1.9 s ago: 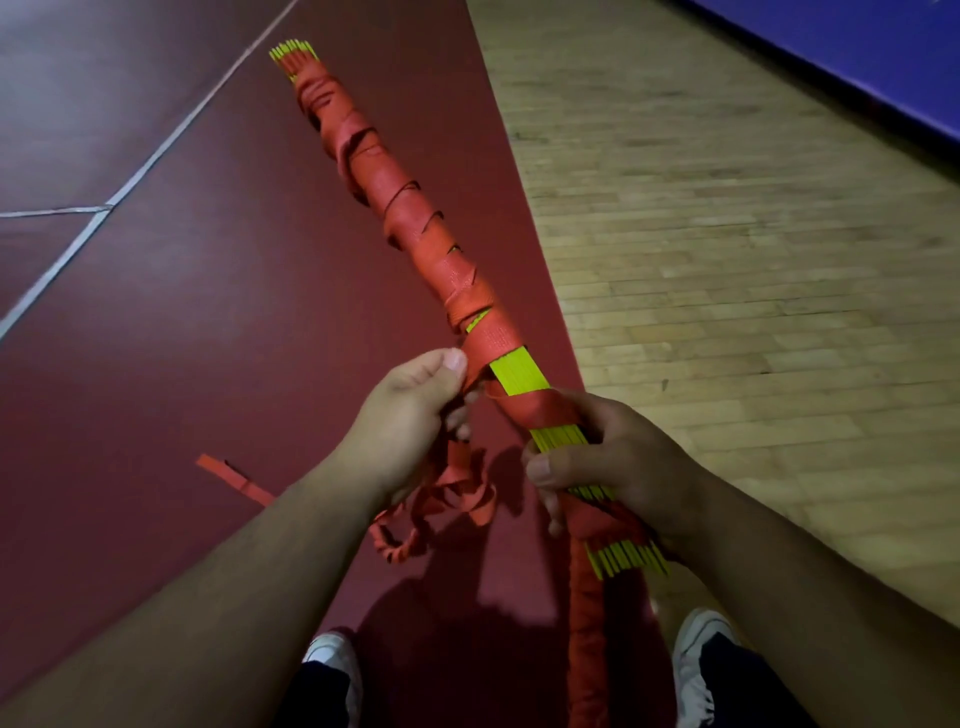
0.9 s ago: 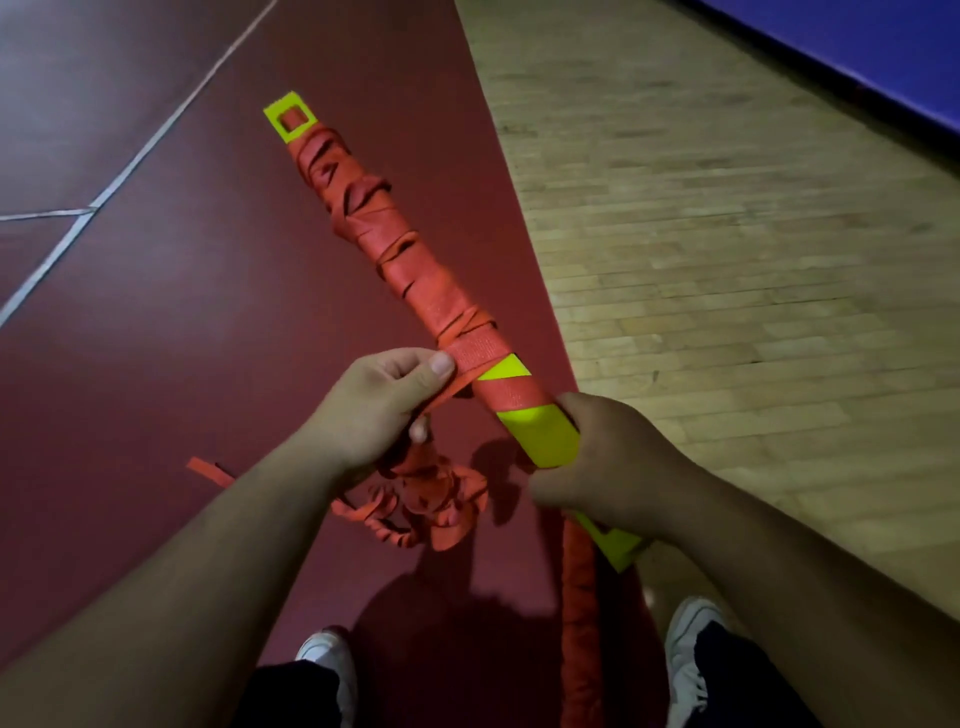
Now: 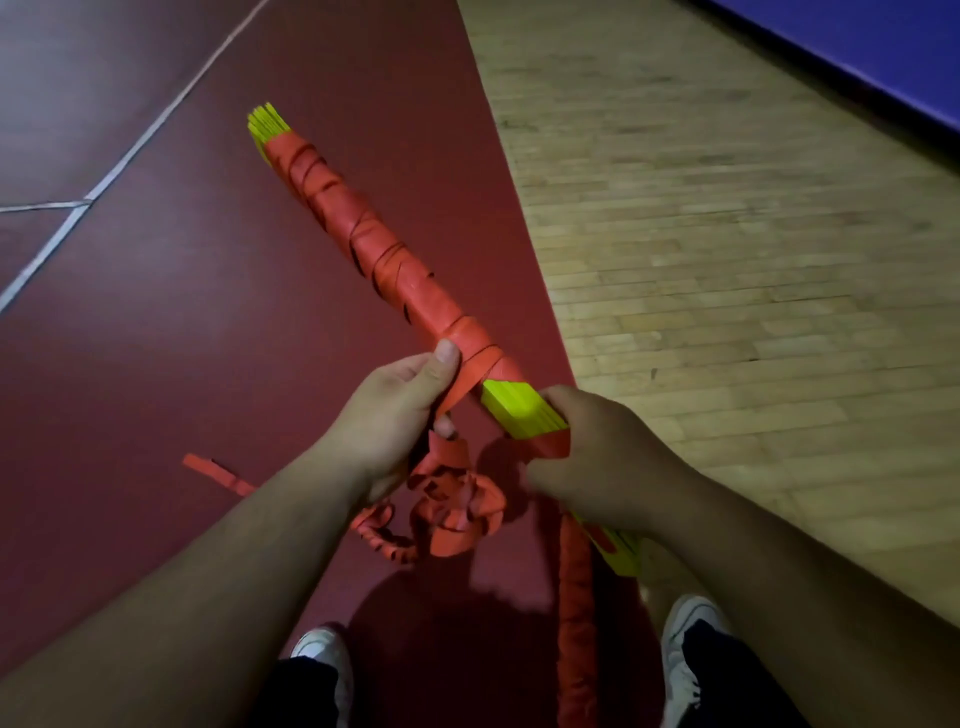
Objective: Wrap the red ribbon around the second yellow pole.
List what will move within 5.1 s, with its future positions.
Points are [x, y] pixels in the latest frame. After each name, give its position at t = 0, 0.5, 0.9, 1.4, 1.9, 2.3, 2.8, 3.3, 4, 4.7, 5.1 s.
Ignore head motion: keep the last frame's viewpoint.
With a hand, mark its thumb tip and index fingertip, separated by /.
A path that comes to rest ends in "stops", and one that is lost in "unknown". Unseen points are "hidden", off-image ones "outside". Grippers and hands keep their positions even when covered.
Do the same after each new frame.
yellow slat pole partly wrapped in red: [458, 333] [441, 327] [447, 315] [469, 299] [458, 307] [474, 309] [465, 325] [470, 327] [461, 310] [466, 314] [473, 329]
red ribbon: [458, 383] [448, 385] [452, 375] [470, 372] [454, 360] [464, 363] [460, 371] [456, 368] [464, 382] [472, 383] [472, 379]
left hand: [457, 346]/[472, 389] [439, 347]/[458, 375] [466, 336]/[450, 358] [479, 396]/[485, 370] [464, 360]/[451, 398] [477, 377]/[450, 401] [478, 377]/[463, 409] [465, 363]/[457, 412] [460, 338]/[485, 350] [484, 333]/[455, 361] [493, 367]/[508, 394]
right hand: [522, 464]/[517, 422] [536, 491]/[530, 463] [520, 464]/[519, 399] [546, 443]/[570, 423] [536, 455]/[549, 432] [544, 446]/[570, 431] [539, 459]/[551, 436] [537, 457]/[549, 436] [537, 470]/[548, 442] [510, 460]/[511, 440] [502, 459]/[516, 449]

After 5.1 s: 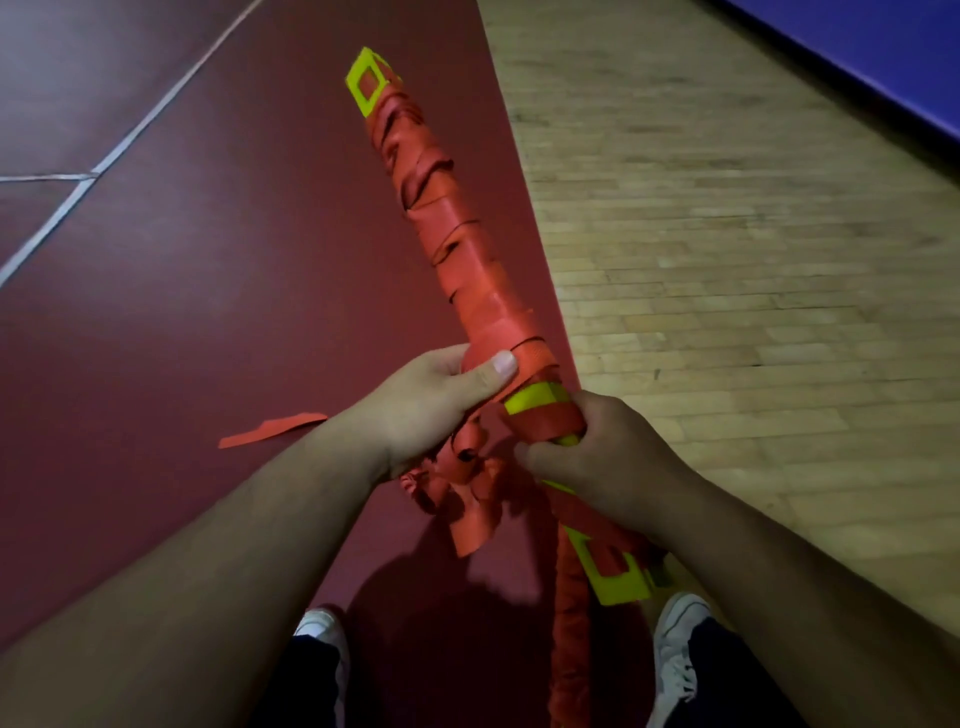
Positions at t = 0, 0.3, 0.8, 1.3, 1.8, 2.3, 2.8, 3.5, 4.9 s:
yellow slat pole partly wrapped in red: [495, 318] [480, 299] [479, 294] [490, 292] [486, 287] [487, 286] [499, 289] [479, 287] [485, 287]
red ribbon: [492, 368] [490, 368] [484, 369] [484, 367] [480, 360] [482, 361] [483, 364] [474, 345] [505, 365]
left hand: [514, 356]/[526, 384] [518, 338]/[512, 366] [499, 402]/[505, 396] [500, 395]/[496, 410] [492, 379]/[483, 391] [483, 384]/[475, 401] [492, 392]/[474, 410] [506, 342]/[505, 319] [510, 342]/[527, 349]
right hand: [517, 448]/[531, 439] [511, 445]/[531, 401] [543, 439]/[566, 409] [545, 435]/[567, 412] [544, 436]/[565, 414] [541, 434]/[561, 411] [546, 434]/[564, 413] [531, 453]/[524, 449] [539, 432]/[566, 416]

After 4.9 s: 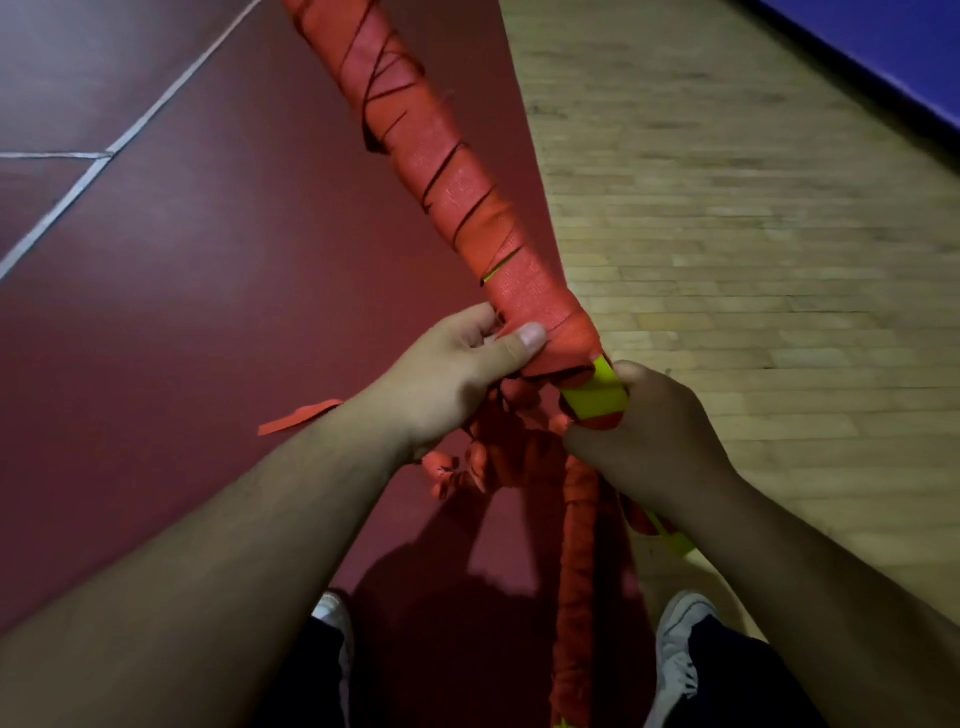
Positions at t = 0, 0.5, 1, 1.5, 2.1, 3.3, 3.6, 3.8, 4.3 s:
yellow slat pole partly wrapped in red: [513, 278] [498, 277] [536, 269] [520, 283] [533, 267] [556, 254] [545, 257] [528, 264] [545, 263]
red ribbon: [533, 357] [518, 360] [539, 347] [520, 358] [523, 350] [527, 327] [516, 330] [507, 339] [519, 338]
left hand: [538, 334]/[555, 342] [508, 405]/[549, 349] [533, 367]/[547, 353] [507, 371]/[516, 382] [516, 363]/[525, 351] [498, 313]/[530, 338] [514, 317]/[528, 334] [513, 331]/[520, 326] [519, 352]/[497, 351]
right hand: [560, 425]/[588, 410] [560, 428]/[594, 414] [571, 421]/[583, 405] [566, 433]/[585, 417] [572, 423]/[582, 405] [572, 413]/[575, 396] [572, 422]/[576, 406] stops

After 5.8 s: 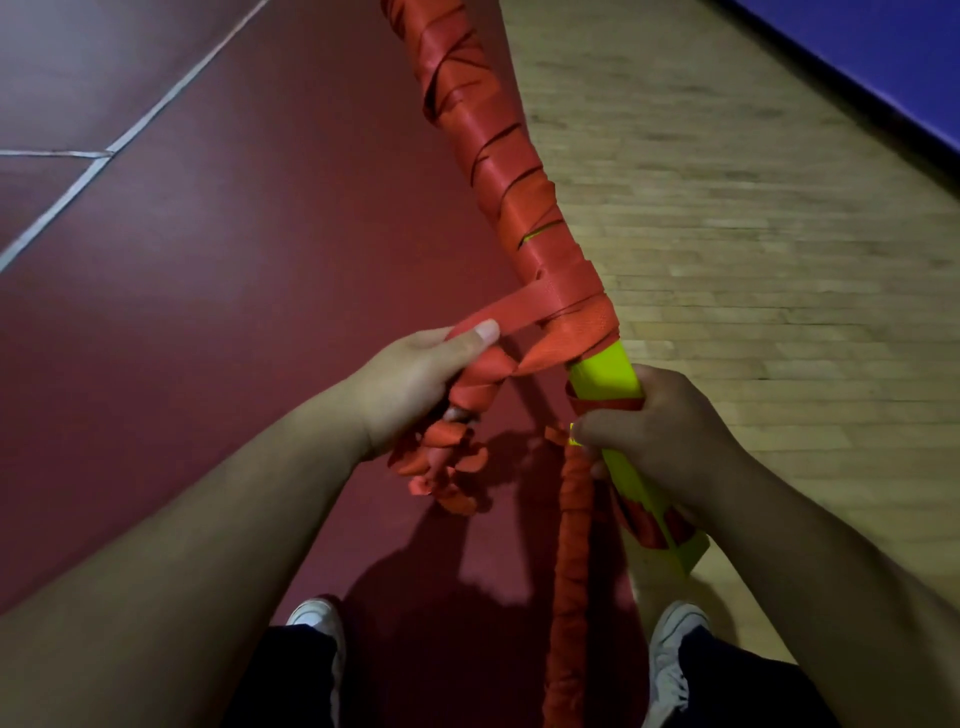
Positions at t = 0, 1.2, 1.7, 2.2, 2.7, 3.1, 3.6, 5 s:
yellow slat pole partly wrapped in red: [549, 258] [564, 281] [567, 260] [576, 261] [575, 255] [572, 254] [577, 250] [568, 251]
red ribbon: [487, 360] [481, 365] [473, 404] [454, 361] [439, 375] [450, 346] [452, 368] [454, 353]
left hand: [494, 324]/[494, 370] [493, 397]/[460, 385] [445, 442]/[447, 437] [459, 347]/[465, 375] [429, 313]/[458, 393] [430, 376]/[441, 337] [432, 350]/[422, 391] [443, 335]/[440, 367]
right hand: [570, 429]/[575, 416] [583, 427]/[588, 421] [576, 428]/[589, 418] [584, 422]/[592, 418] [578, 414]/[582, 415] [583, 416]/[581, 404] [590, 416]/[594, 407] [582, 416]/[585, 410]

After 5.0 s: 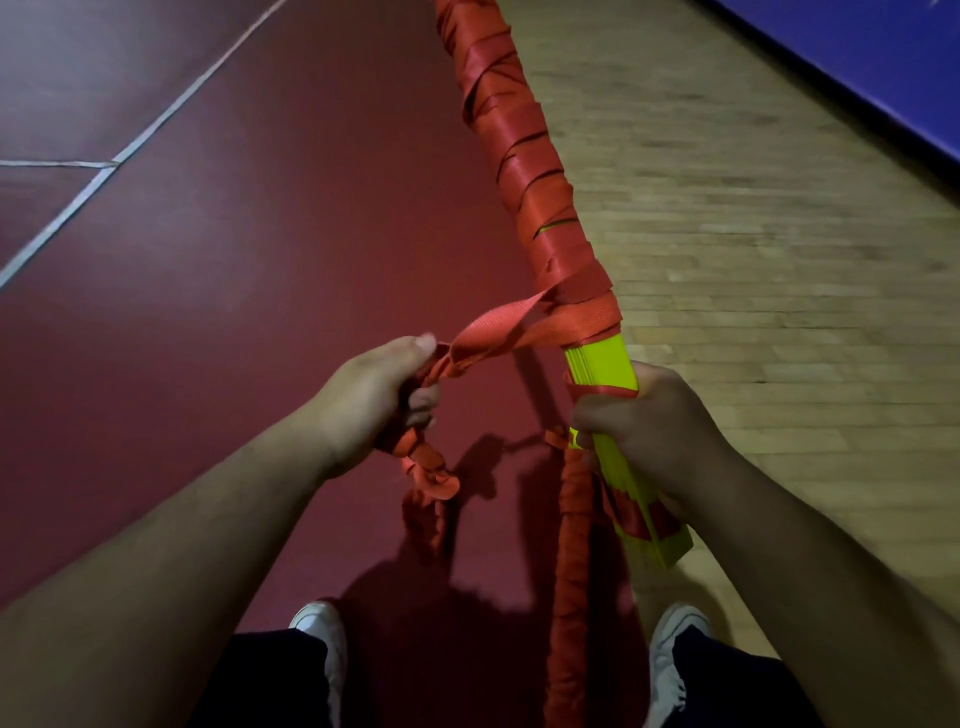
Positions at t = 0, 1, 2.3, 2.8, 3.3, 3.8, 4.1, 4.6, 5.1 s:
yellow slat pole partly wrapped in red: [562, 258] [551, 265] [546, 277] [548, 276] [552, 272] [557, 271] [553, 268] [560, 260] [577, 245]
red ribbon: [453, 357] [463, 366] [459, 363] [464, 365] [466, 366] [466, 367] [482, 371] [479, 349] [473, 349]
left hand: [442, 340]/[439, 371] [444, 362]/[444, 387] [437, 347]/[441, 378] [447, 348]/[452, 381] [451, 363]/[459, 387] [458, 379]/[477, 381] [474, 363]/[461, 389] [447, 336]/[456, 354] [448, 342]/[461, 344]

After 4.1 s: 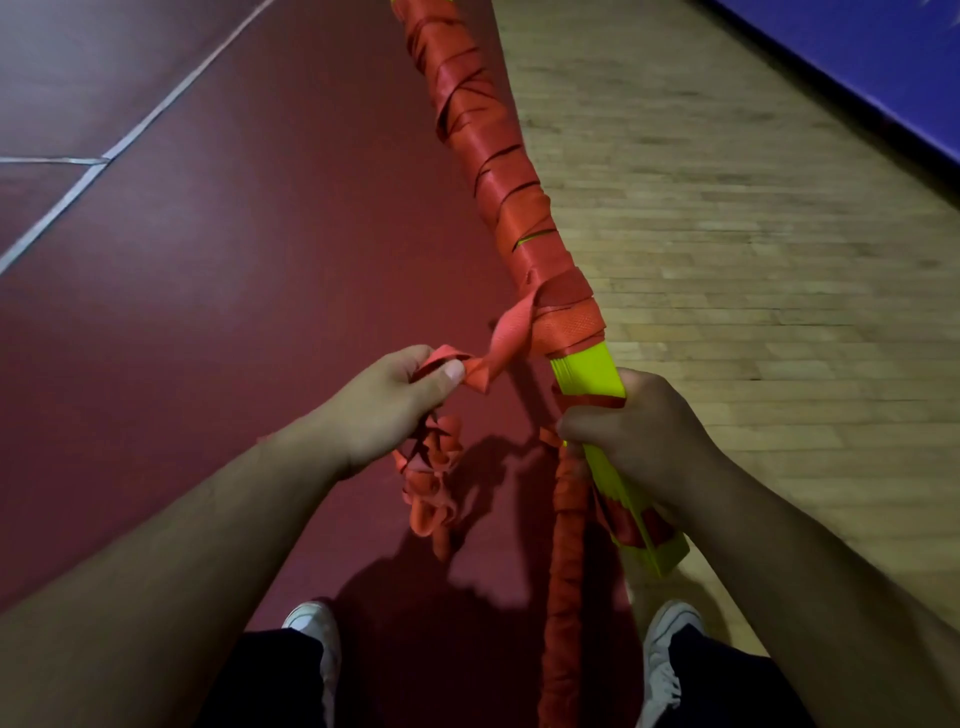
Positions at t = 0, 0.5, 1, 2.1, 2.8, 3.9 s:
yellow slat pole partly wrapped in red: [543, 266] [549, 257] [567, 242] [481, 316] [491, 301] [437, 300]
red ribbon: [473, 369] [469, 348] [462, 347] [467, 381] [483, 373] [450, 375]
left hand: [464, 361]/[452, 388] [436, 334]/[446, 353] [437, 340]/[451, 342] [447, 349]/[466, 379] [486, 390]/[472, 403] [491, 336]/[472, 350]
right hand: [560, 424]/[564, 417] [558, 427]/[561, 413] [563, 411]/[570, 409] [528, 440]/[558, 411] [530, 433]/[562, 419] [482, 454]/[492, 413]

